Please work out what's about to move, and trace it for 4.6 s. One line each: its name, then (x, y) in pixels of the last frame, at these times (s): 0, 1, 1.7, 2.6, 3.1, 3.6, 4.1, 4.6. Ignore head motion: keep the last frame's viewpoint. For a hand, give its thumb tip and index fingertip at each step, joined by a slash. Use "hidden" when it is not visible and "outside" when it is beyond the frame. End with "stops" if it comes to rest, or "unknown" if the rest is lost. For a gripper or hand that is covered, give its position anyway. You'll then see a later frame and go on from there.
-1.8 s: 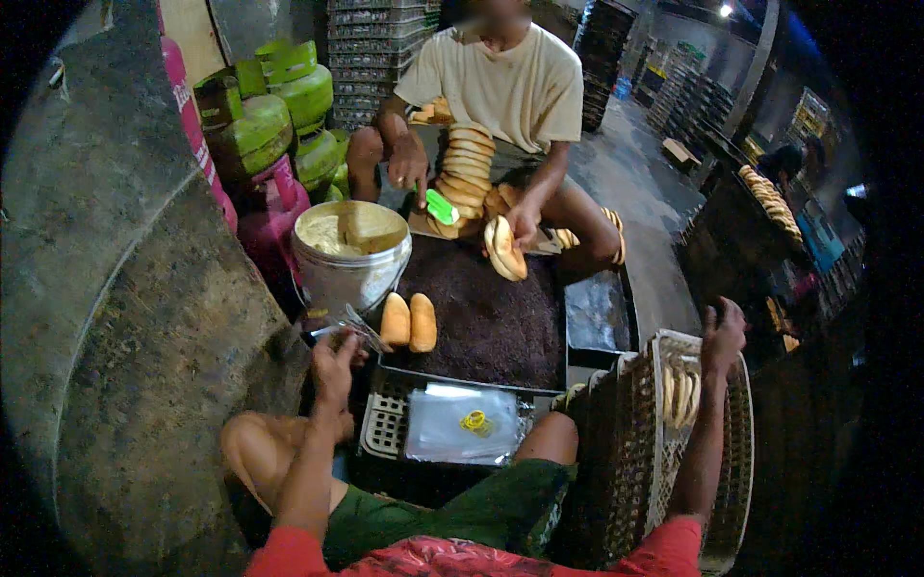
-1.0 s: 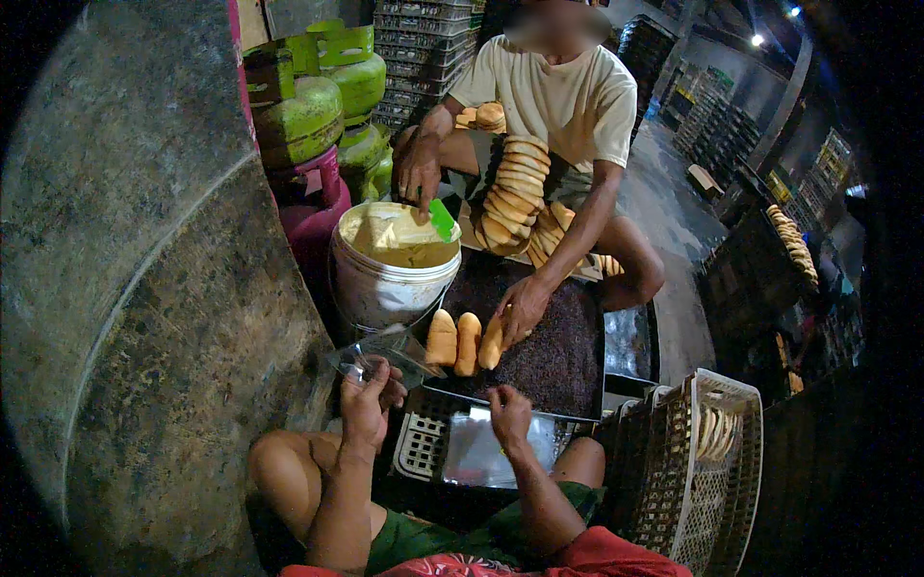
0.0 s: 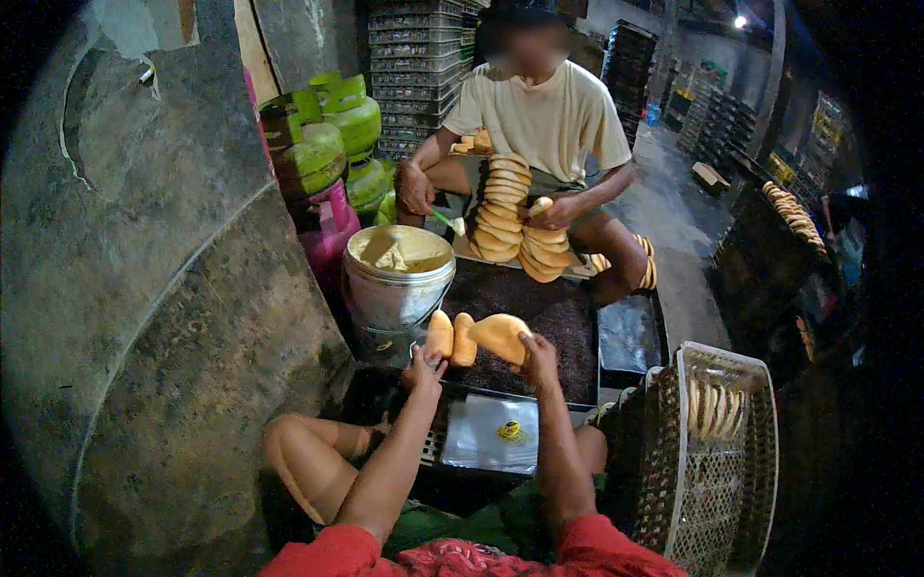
golden bread bun: (501, 338) (469, 355) (764, 382) hidden hidden hidden hidden hidden
clear plastic bag with yellow label: (393, 348) (467, 341) (763, 382) hidden hidden hidden hidden hidden
golden bread bun: hidden (542, 262) (542, 262) (489, 344) (504, 349) (498, 359) (486, 370) (486, 365)
clear plastic bag with yellow label: hidden hidden hidden (409, 318) (395, 333) (437, 340) (423, 339) (468, 326)
left hand: (418, 344)/(430, 345) (462, 353)/(464, 342) (468, 402)/(465, 392) (404, 340)/(414, 353) (417, 343)/(425, 347) (479, 347)/(475, 342) (447, 345)/(451, 340) (484, 368)/(486, 355)
right hand: (519, 335)/(516, 337) (527, 356)/(541, 343) (760, 394)/(776, 395) (485, 327)/(506, 326) (525, 346)/(526, 343) (526, 373)/(520, 364) (513, 386)/(512, 376) (512, 381)/(511, 372)

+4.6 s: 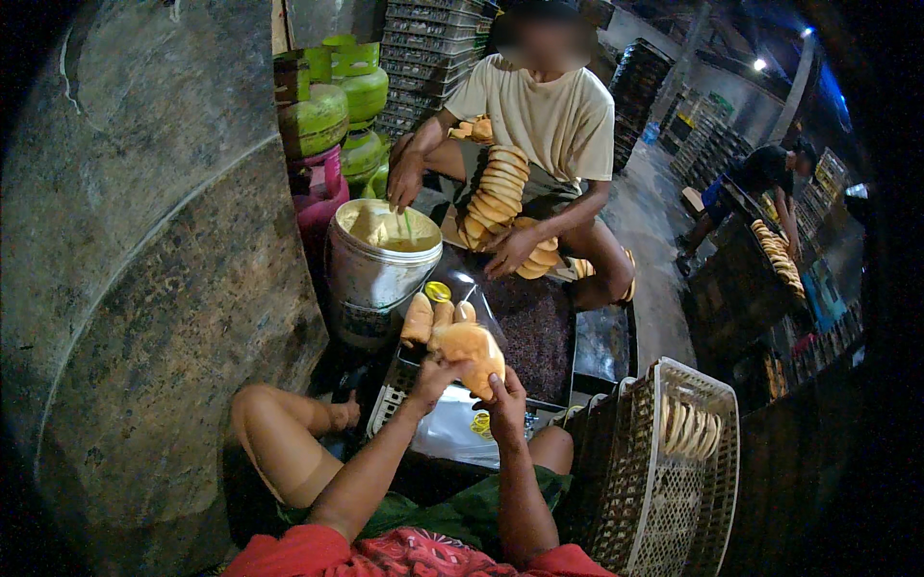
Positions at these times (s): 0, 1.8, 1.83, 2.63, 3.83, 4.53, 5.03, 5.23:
golden bread bun: (465, 313) (465, 313) (465, 313) (428, 332) (433, 336) (404, 330) (712, 426) (661, 481)
clear plastic bag with yellow label: hidden (443, 325) (434, 314) (369, 312) (386, 288) (412, 323) (712, 424) (660, 481)
left hand: (465, 358)/(467, 345) (416, 342)/(414, 343) (413, 338)/(412, 341) (389, 319)/(402, 322) (416, 321)/(422, 315) (418, 330)/(424, 331) (439, 384)/(440, 366) (444, 372)/(444, 366)
right hand: (492, 375)/(491, 365) (500, 340)/(511, 342) (487, 330)/(502, 332) (453, 354)/(458, 337) (445, 362)/(453, 343) (470, 362)/(481, 353) (686, 440)/(707, 431) (657, 474)/(665, 475)

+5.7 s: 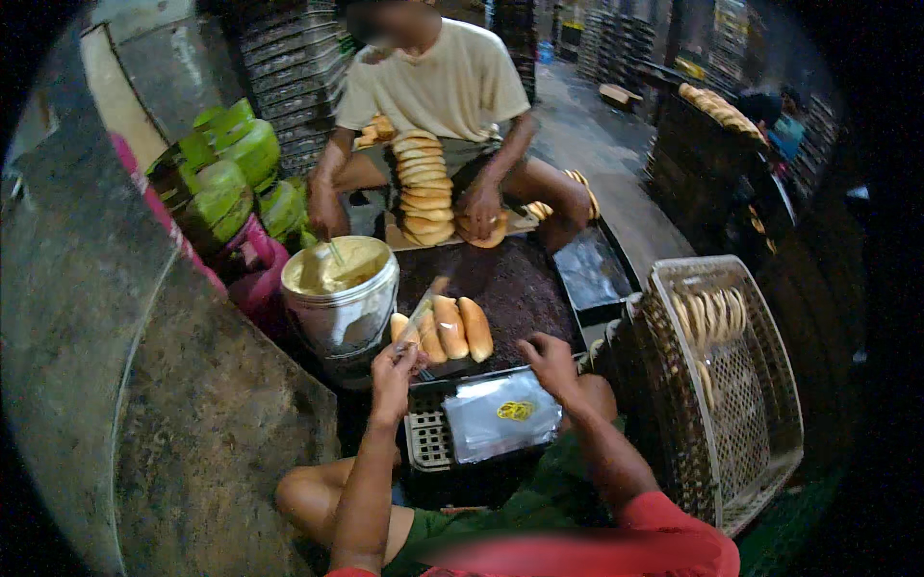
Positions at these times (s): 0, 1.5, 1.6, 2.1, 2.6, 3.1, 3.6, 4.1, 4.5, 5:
golden bread bun: (475, 329) (488, 325) (479, 319) (436, 348) (434, 353) (388, 359) (732, 305) (715, 375) hidden hidden
clear plastic bag with yellow label: (423, 314) (355, 325) (356, 330) (370, 358) (413, 334) (397, 349) (734, 303) (715, 377) hidden hidden
golden bread bun: hidden (475, 323) (475, 323) (475, 323) (475, 323) (475, 323) (475, 323) (475, 323) (477, 328) (466, 340)
clear plastic bag with yellow label: hidden hidden hidden hidden hidden hidden hidden (462, 344) (400, 316) (375, 352)
left hand: (418, 351)/(418, 349) (384, 344)/(394, 348) (385, 343)/(392, 347) (384, 357)/(397, 349) (444, 356)/(438, 349) (412, 355)/(422, 349) (465, 403)/(461, 393) (431, 367)/(430, 374) (399, 341)/(406, 345) (391, 359)/(403, 360)
right hand: (517, 343)/(527, 342) (479, 313)/(494, 300) (479, 315)/(490, 300) (468, 337)/(471, 325) (465, 353)/(461, 342) (455, 357)/(462, 346) (731, 329)/(737, 303) (713, 349)/(728, 335) (460, 301)/(487, 294) (504, 336)/(499, 326)

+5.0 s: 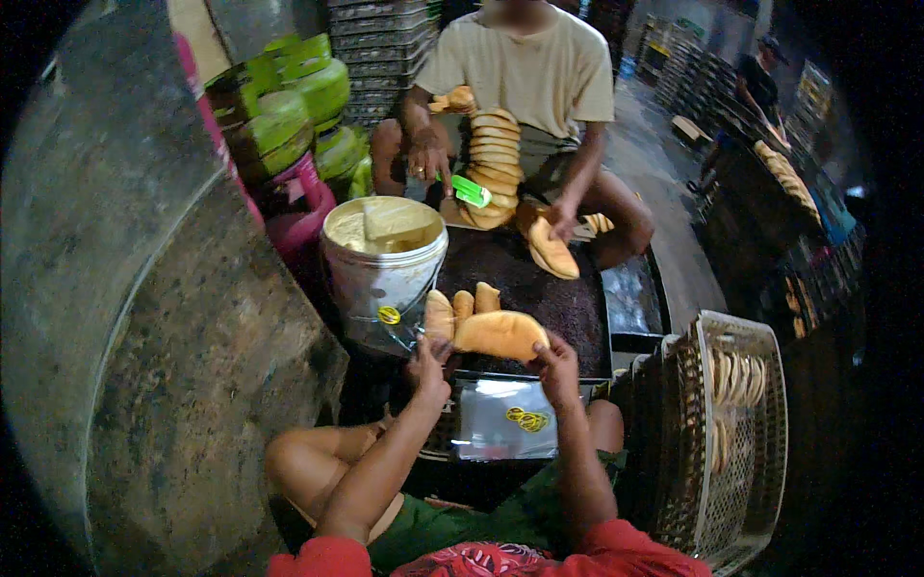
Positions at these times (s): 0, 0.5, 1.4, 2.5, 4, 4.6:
golden bread bun: (501, 335) (476, 340) (525, 369) hidden hidden hidden
clear plastic bag with yellow label: (404, 323) (396, 320) (534, 355) hidden hidden hidden
golden bread bun: (552, 248) (552, 248) (552, 248) (519, 320) (428, 350) (683, 343)
clear plastic bag with yellow label: hidden hidden hidden (427, 293) (407, 325) (675, 346)
left hand: (419, 335)/(430, 338) (428, 328)/(438, 322) (508, 371)/(506, 363) (426, 318)/(433, 324) (427, 326)/(434, 321) (510, 399)/(507, 379)
right hand: (541, 342)/(537, 329) (505, 359)/(509, 348) (543, 366)/(549, 356) (510, 301)/(537, 296) (486, 362)/(484, 355) (678, 372)/(683, 349)

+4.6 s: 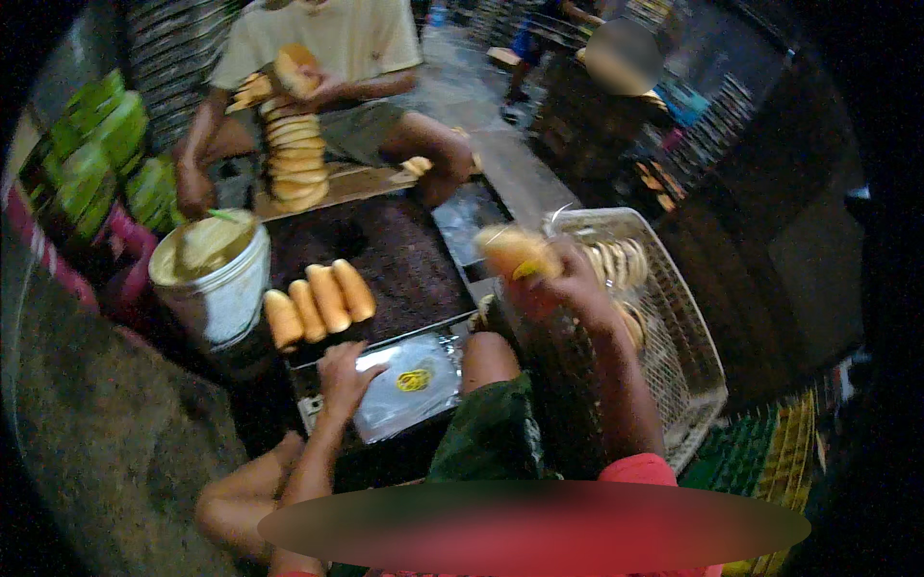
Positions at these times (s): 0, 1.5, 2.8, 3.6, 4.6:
golden bread bun: (354, 290) (386, 296) (303, 333) (634, 320) hidden
clear plastic bag with yellow label: hidden (255, 303) (300, 319) (634, 316) hidden
clear plastic bag with yellow label: hidden hidden hidden (350, 318) (241, 326)
left hand: (383, 368)/(371, 350) (278, 321)/(296, 325) (328, 338)/(327, 330) (328, 351)/(323, 350) (273, 333)/(282, 332)
right hand: (536, 282)/(536, 258) (401, 282)/(406, 288) (378, 317)/(385, 303) (645, 293)/(655, 298) (396, 285)/(388, 275)

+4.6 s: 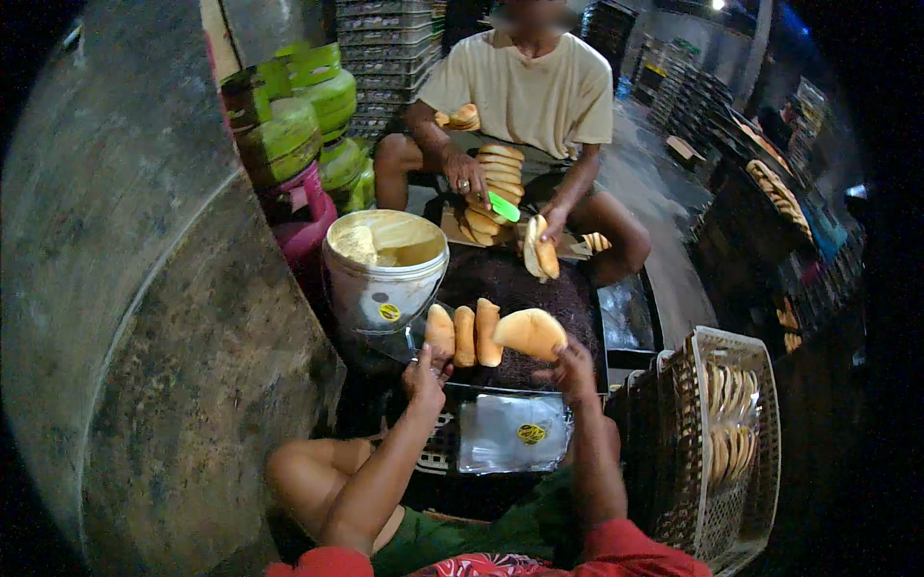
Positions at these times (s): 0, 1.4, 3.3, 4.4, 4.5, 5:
golden bread bun: (530, 333) (628, 384) hidden hidden hidden hidden
clear plastic bag with yellow label: (397, 323) (634, 381) hidden hidden hidden hidden
golden bread bun: (540, 248) (540, 248) (485, 350) (519, 366) (561, 396) (708, 504)
clear plastic bag with yellow label: hidden hidden (407, 342) (526, 355) (563, 383) (700, 508)
left hand: (425, 343)/(432, 345) (501, 410)/(494, 393) (418, 352)/(440, 347) (514, 388)/(519, 384) (526, 416)/(520, 398) (468, 395)/(463, 394)
right hand: (554, 346)/(548, 334) (646, 398)/(655, 379) (510, 366)/(509, 347) (540, 382)/(550, 369) (568, 391)/(576, 380) (690, 519)/(695, 516)

